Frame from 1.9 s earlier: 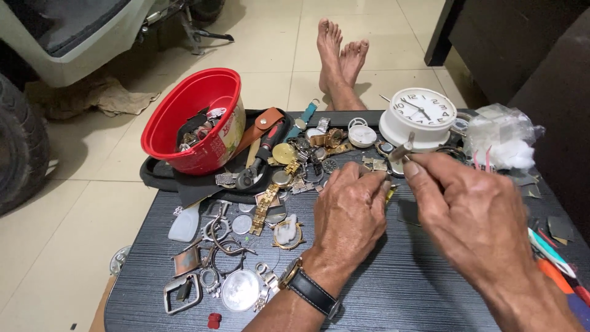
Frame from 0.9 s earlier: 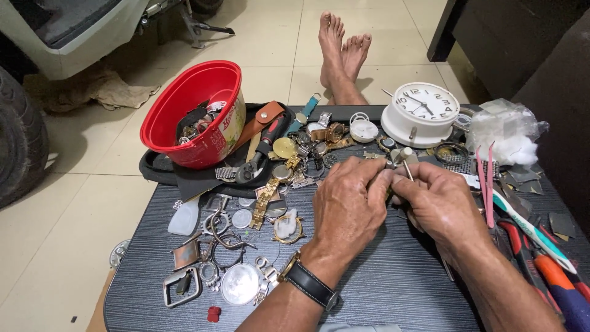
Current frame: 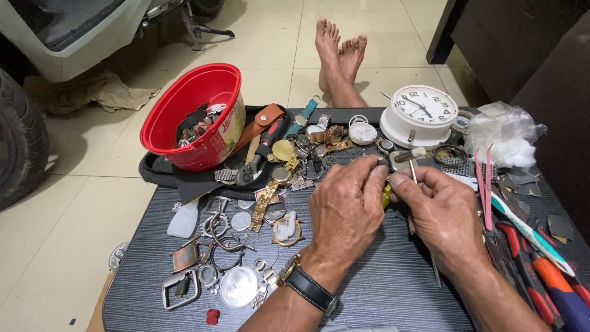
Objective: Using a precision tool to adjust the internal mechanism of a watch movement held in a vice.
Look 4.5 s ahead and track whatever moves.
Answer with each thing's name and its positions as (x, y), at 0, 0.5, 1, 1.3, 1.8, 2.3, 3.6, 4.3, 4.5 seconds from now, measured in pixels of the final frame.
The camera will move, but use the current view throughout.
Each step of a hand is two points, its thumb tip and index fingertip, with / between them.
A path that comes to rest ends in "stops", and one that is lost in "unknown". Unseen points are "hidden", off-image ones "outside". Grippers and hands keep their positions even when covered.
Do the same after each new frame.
yellow watch band holder block: (386, 193) (386, 193) (386, 193) (386, 193) (386, 193) (368, 190) (374, 191) (381, 193) (381, 193)
thin metal pin punch: (382, 160) (378, 164) (359, 160) (353, 159) hidden hidden hidden hidden hidden
silver wristwatch with metal band: hidden hidden (367, 235) (367, 234) hidden hidden hidden (387, 186) (385, 186)
left hand: (380, 172)/(380, 166) (377, 175)/(375, 172) (364, 167)/(364, 169) (356, 170)/(351, 141) (359, 176)/(367, 164) (391, 202)/(353, 159) (380, 202)/(365, 160) (378, 188)/(374, 188) (376, 189)/(374, 186)
right hand: (396, 183)/(392, 179) (393, 187)/(388, 191) (394, 183)/(389, 195) (395, 184)/(388, 193) (398, 186)/(390, 182) (399, 185)/(394, 182) (401, 183)/(395, 178) (398, 191)/(391, 186) (394, 190)/(390, 189)

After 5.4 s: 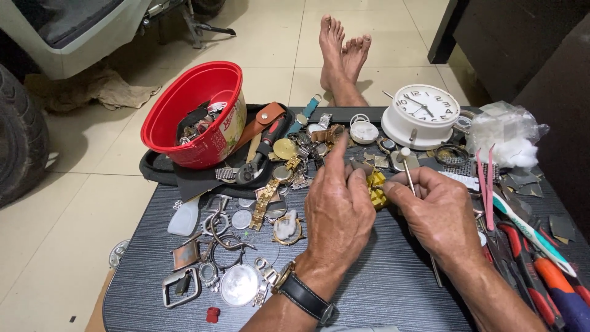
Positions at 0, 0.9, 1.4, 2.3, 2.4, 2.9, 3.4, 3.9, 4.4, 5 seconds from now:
left hand: (357, 175)/(344, 133) (370, 175)/(366, 169) (369, 173)/(367, 169) (368, 172)/(366, 169) (367, 173)/(364, 169) (365, 176)/(363, 173) (357, 172)/(357, 173) (355, 173)/(353, 173) (349, 170)/(355, 170) (357, 171)/(360, 167)
right hand: (390, 191)/(389, 191) (395, 190)/(390, 189) (394, 191)/(390, 189) (400, 200)/(395, 190) (397, 199)/(395, 193) (392, 200)/(391, 196) (388, 198)/(388, 194) (384, 197)/(388, 193) (389, 192)/(387, 188) (390, 195)/(388, 189)

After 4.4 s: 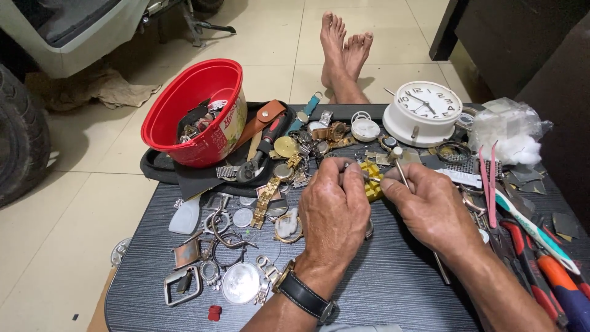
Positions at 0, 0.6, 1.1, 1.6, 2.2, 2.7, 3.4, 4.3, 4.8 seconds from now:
thin metal pin punch: (347, 165) (354, 164) (353, 164) (363, 160) stops
left hand: (348, 167)/(355, 167) (356, 168)/(360, 164) (355, 168)/(359, 164) (365, 163)/(370, 164) stops

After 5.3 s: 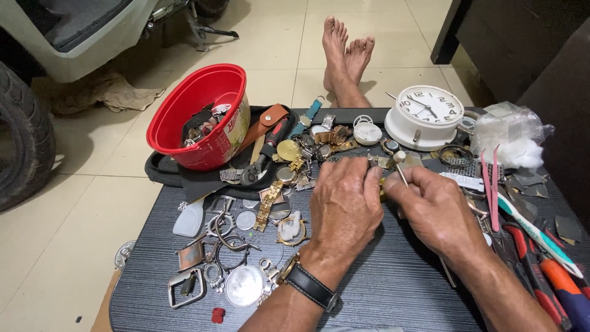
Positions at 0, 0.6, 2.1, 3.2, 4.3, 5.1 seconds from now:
small watchmaker's hammer: (402, 174) (405, 148) (422, 133) (399, 171) stops
thin metal pin punch: (372, 164) (381, 166) (380, 167) (344, 157) (357, 163) (355, 164)
left hand: (373, 167)/(374, 177) (380, 176)/(378, 176) (380, 179)/(379, 172) (352, 168)/(353, 161) (365, 172)/(360, 165) (362, 171)/(360, 166)
right hand: (392, 191)/(389, 192) (415, 163)/(411, 155) (426, 150)/(423, 140) (391, 188)/(391, 188) stops

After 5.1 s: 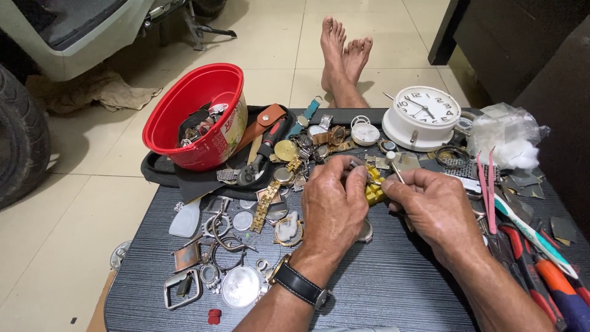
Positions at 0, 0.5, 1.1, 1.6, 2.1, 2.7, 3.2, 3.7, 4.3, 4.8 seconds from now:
small watchmaker's hammer: (397, 172) (397, 172) (397, 172) (396, 171) (407, 154) (411, 147) (407, 150) (392, 165) (392, 166) (391, 169)
thin metal pin punch: (353, 165) (351, 165) (361, 163) (370, 160) (380, 163) (380, 169) (378, 170) (382, 165) stops
left hand: (360, 172)/(358, 167) (359, 172)/(358, 167) (364, 172)/(365, 169) (373, 171)/(371, 170) (379, 175)/(380, 167) (379, 181)/(381, 176) (374, 182)/(377, 172) (375, 174)/(382, 156) (374, 170)/(384, 168) (379, 170)/(386, 162)
right hand: (388, 189)/(387, 192) (387, 189)/(387, 192) (387, 189)/(387, 194) (388, 189)/(386, 192) (413, 171)/(408, 163) (423, 165)/(418, 155) (415, 168)/(413, 163) (390, 184)/(390, 187) (390, 184)/(391, 185) (387, 185)/(388, 188)

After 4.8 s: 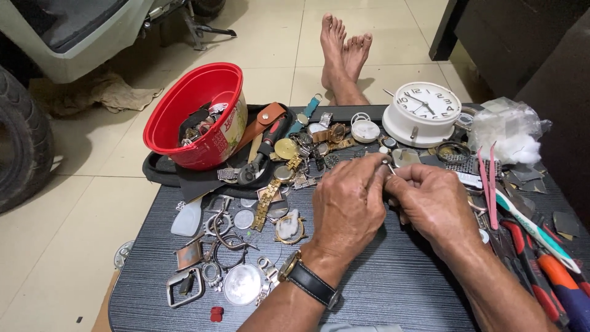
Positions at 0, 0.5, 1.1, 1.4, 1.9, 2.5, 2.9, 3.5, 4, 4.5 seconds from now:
small watchmaker's hammer: (390, 166) (388, 168) (387, 164) (387, 166) (387, 164) (393, 164) (396, 162) (397, 161) (401, 160) (411, 163)
thin metal pin punch: (384, 161) (381, 156) hidden hidden hidden hidden hidden (352, 173) (358, 175) (338, 170)
left hand: (377, 167)/(385, 159) (377, 163)/(381, 155) (356, 178)/(362, 174) (355, 175)/(362, 174) (358, 169)/(363, 170) (362, 167)/(370, 169) (365, 172)/(366, 164) (365, 173)/(368, 164) (368, 179)/(367, 164) (347, 172)/(347, 160)
right hand: (386, 182)/(387, 185) (385, 185)/(385, 189) (388, 180)/(388, 185) (385, 183)/(387, 185) (381, 187)/(382, 173) (378, 184)/(379, 180) (386, 176)/(385, 182) (387, 174)/(383, 180) (391, 172)/(387, 179) (394, 177)/(393, 181)

